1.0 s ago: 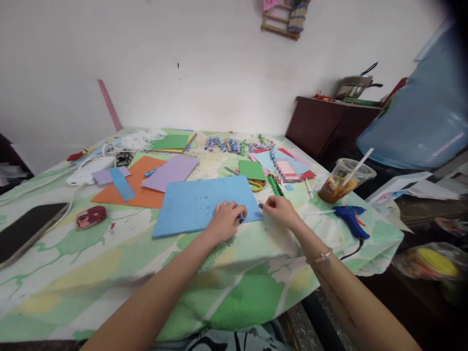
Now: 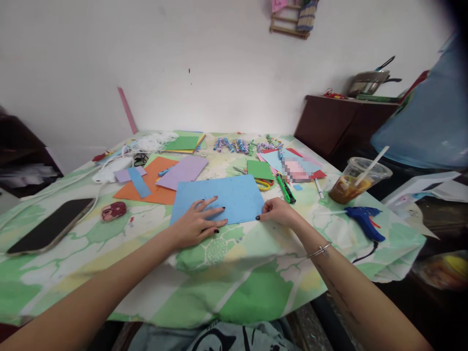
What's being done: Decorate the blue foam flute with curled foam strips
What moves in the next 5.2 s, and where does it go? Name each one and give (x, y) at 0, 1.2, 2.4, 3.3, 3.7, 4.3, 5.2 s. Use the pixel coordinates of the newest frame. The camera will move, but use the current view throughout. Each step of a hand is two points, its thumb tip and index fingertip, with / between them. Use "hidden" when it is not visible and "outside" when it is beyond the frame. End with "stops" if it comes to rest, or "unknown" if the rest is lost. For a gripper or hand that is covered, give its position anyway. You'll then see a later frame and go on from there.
left hand: (215, 228)/(228, 223) (211, 223)/(217, 207) (237, 218)/(238, 203) (238, 217)/(243, 204) (238, 218)/(243, 204) (237, 217)/(241, 203) (199, 224)/(215, 215)
right hand: (259, 219)/(264, 217) (228, 223)/(230, 222) (247, 218)/(249, 218) (260, 215)/(266, 213) (271, 213)/(274, 211) (241, 221)/(242, 219) (244, 220)/(245, 218)

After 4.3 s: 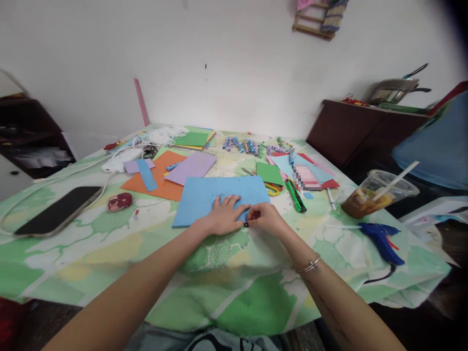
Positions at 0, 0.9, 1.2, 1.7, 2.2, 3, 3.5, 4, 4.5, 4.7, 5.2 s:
left hand: (243, 221)/(248, 206) (204, 224)/(220, 217) (197, 222)/(214, 215) (176, 222)/(194, 215) (176, 225)/(194, 215) (174, 225)/(194, 214) (175, 226)/(193, 214) (183, 220)/(195, 206) (191, 224)/(200, 204) (187, 223)/(200, 204) (185, 223)/(199, 207)
right hand: (247, 225)/(248, 223) (250, 224)/(252, 223) (250, 224)/(252, 222) (252, 223)/(252, 222) (192, 233)/(184, 233) (197, 232)/(194, 231) (218, 231)/(209, 229) (224, 225)/(215, 220) (221, 223)/(209, 206) (231, 223)/(217, 206) (247, 221)/(233, 204)

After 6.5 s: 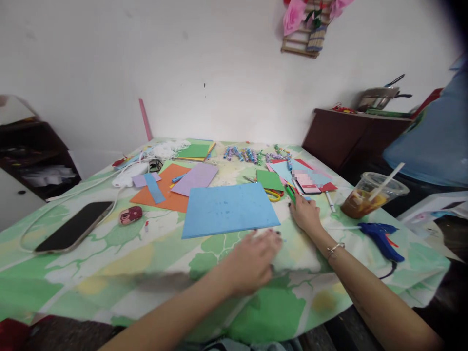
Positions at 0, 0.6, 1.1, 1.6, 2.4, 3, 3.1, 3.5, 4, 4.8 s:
large blue sheet: (227, 208) (227, 208) (227, 208) (227, 208) (228, 216) (239, 217) (239, 217) (241, 218) (241, 217) (241, 223)
green utility knife: (293, 196) (305, 192) (312, 212) (316, 229) (340, 254) (356, 274) (355, 274) (349, 264) (347, 257) (345, 265)
left hand: (267, 263)/(277, 239) (173, 283)/(167, 253) (190, 276)/(194, 242) (180, 263)/(185, 244) (231, 248)/(244, 231) (262, 247)/(279, 237) (266, 248)/(283, 238) (269, 250)/(286, 245) (268, 250)/(286, 247) (272, 257)/(289, 255)
right hand: (294, 203)/(295, 193) (309, 203)/(309, 190) (307, 221)/(311, 211) (325, 235)/(313, 226) (336, 254)/(341, 269) (363, 289)/(349, 262) (364, 287)/(346, 261) (359, 275)/(340, 252) (358, 267)/(338, 248) (367, 273)/(341, 256)

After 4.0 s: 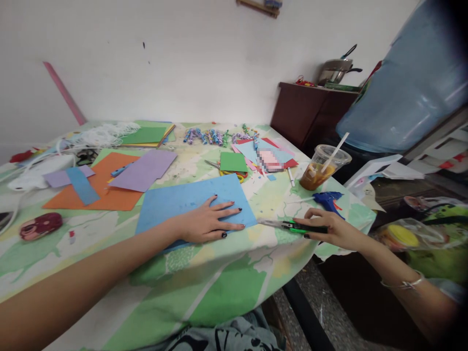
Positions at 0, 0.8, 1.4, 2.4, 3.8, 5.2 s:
large blue sheet: (195, 206) (193, 212) (193, 211) (192, 213) hidden (185, 209)
green utility knife: (300, 227) (298, 235) (299, 234) (292, 236) (278, 241) (265, 209)
right hand: (308, 235)/(293, 221) (315, 239)/(295, 227) (315, 236)/(294, 228) (307, 241)/(286, 230) (292, 243)/(270, 234) (280, 211)/(264, 203)

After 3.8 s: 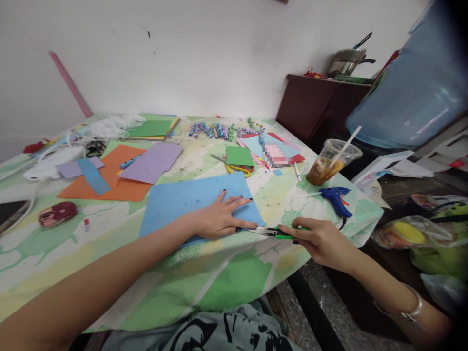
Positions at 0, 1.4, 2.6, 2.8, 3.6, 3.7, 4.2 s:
green utility knife: (285, 234) (272, 203) (264, 207) stops
right hand: (299, 236)/(277, 227) (286, 205)/(271, 197) (278, 206)/(261, 201) stops

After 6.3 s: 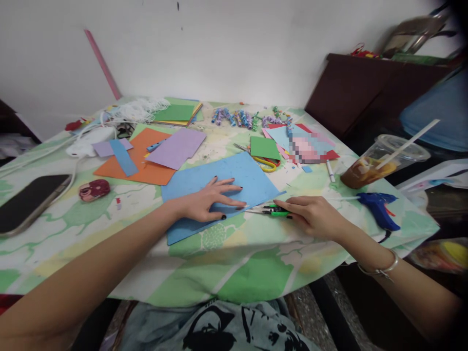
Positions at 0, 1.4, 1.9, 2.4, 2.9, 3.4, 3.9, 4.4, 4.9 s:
green utility knife: (278, 211) (275, 209) (280, 213) (273, 212) (265, 214) (271, 216) (268, 216) (265, 216) (269, 217)
left hand: (223, 214)/(244, 207) (198, 229)/(219, 223) (217, 222)/(234, 215) stops
right hand: (294, 214)/(273, 202) (290, 215)/(265, 207) (296, 219)/(272, 211) (289, 219)/(264, 211) (282, 219)/(257, 212) (288, 222)/(262, 214) (284, 220)/(260, 213) (280, 221)/(256, 214) (284, 222)/(260, 214)

